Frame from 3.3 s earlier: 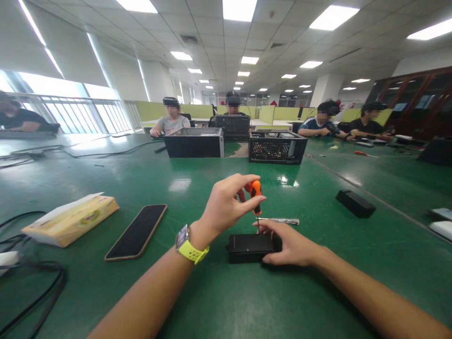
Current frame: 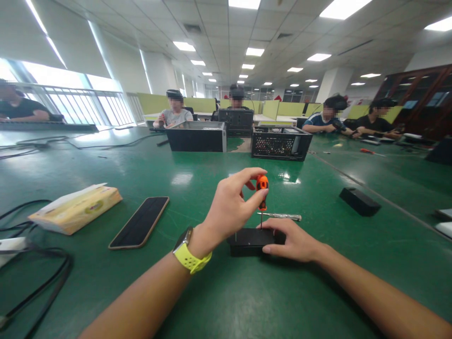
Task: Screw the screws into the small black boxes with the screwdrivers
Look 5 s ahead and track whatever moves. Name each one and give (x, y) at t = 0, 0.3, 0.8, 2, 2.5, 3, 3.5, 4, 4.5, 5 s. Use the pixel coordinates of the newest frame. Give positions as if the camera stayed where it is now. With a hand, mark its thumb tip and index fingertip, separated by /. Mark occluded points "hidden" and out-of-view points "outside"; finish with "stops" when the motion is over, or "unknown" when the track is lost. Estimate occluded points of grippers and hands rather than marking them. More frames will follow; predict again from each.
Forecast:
orange and black screwdriver: (262, 202) (263, 202) (263, 203) (254, 211) (254, 212) (255, 212) stops
left hand: (265, 192)/(268, 175) (268, 194)/(268, 180) (276, 201)/(275, 185) (265, 201)/(268, 186) (263, 201)/(268, 187) (269, 205)/(265, 188) (257, 200)/(271, 187) (264, 201)/(275, 186) stops

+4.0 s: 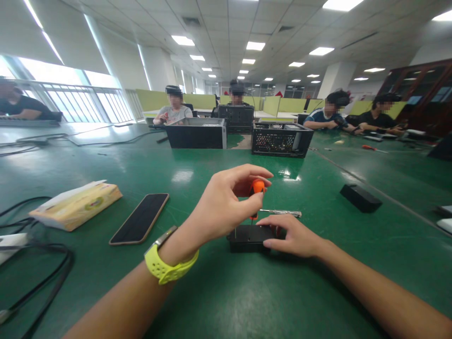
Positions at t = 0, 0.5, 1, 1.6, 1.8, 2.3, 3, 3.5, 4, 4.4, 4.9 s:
orange and black screwdriver: (256, 206) (256, 207) (258, 205) (258, 205) (254, 208) (252, 207) (254, 208) (247, 206) (242, 207) stops
left hand: (264, 196)/(275, 181) (264, 197)/(274, 177) (263, 194)/(276, 179) (273, 200)/(278, 183) (263, 196)/(277, 178) (263, 197)/(275, 177) (270, 200)/(268, 194) (256, 189)/(255, 190) (244, 186)/(246, 181) (249, 190)/(244, 193) (247, 196)/(248, 192)

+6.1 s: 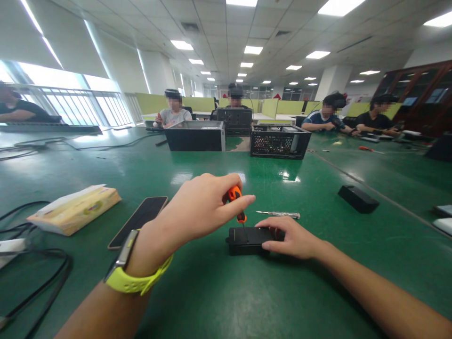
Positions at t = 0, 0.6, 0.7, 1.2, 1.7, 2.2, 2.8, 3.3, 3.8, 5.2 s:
left hand: (249, 197)/(237, 199) (243, 201)/(243, 196) (246, 198)/(237, 201) (247, 196)/(234, 198) (243, 202)/(246, 194) (248, 197)/(241, 194) (247, 205)/(244, 192) (247, 206)/(242, 191) (245, 203)/(239, 199) (244, 198)/(243, 189)

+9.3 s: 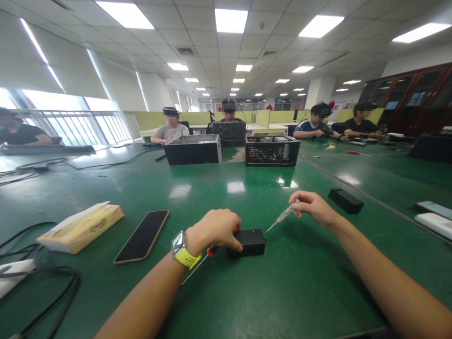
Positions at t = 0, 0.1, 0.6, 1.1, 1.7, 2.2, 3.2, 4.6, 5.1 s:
orange and black screwdriver: (210, 252) (211, 252) (211, 252) (211, 253) (211, 250) (211, 254) (209, 253) (205, 251) (207, 234)
small black box: (246, 242) (246, 242) (246, 242) (247, 242) (246, 241) (244, 242) (247, 242) (248, 242) (286, 194)
thin clear-handled screwdriver: (282, 217) (282, 217) (282, 220) (281, 224) (280, 227) (275, 213) stops
left hand: (241, 252)/(237, 234) (241, 252)/(237, 234) (241, 251)/(237, 234) (241, 252)/(237, 234) (240, 247)/(236, 231) (239, 249)/(234, 235) (238, 252)/(234, 236) (232, 256)/(231, 234) (240, 222)/(228, 211)
right hand: (291, 206)/(291, 205) (290, 206)/(291, 206) (290, 207)/(295, 211) (289, 218)/(291, 219) (290, 230)/(289, 229) (266, 216)/(265, 213) (252, 250)/(247, 234) (251, 253)/(247, 234) (288, 196)/(291, 191)

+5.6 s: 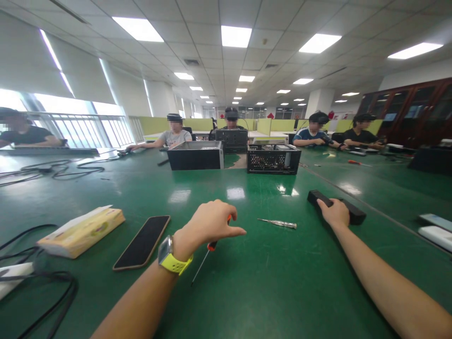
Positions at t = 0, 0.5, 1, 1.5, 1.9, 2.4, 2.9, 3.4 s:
orange and black screwdriver: (212, 245) (210, 245) (205, 240) (215, 235) (222, 234) (234, 209) (219, 212) (230, 223)
small black box: (351, 212) (349, 211) (320, 193) (247, 244) (244, 245) (244, 245) (245, 246) (244, 250)
left hand: (245, 232)/(234, 222) (243, 230)/(232, 222) (236, 222)/(227, 216) (238, 214)/(234, 209) (231, 201)/(226, 218) (231, 209)/(224, 201) (212, 205)/(206, 196) (227, 218)/(221, 205)
right hand: (318, 200)/(328, 200) (341, 207)/(357, 204) (320, 193)/(329, 187) (253, 255)/(248, 231) (275, 214)/(272, 217) (264, 228)/(265, 235) (252, 261)/(249, 234) (249, 264)/(247, 242)

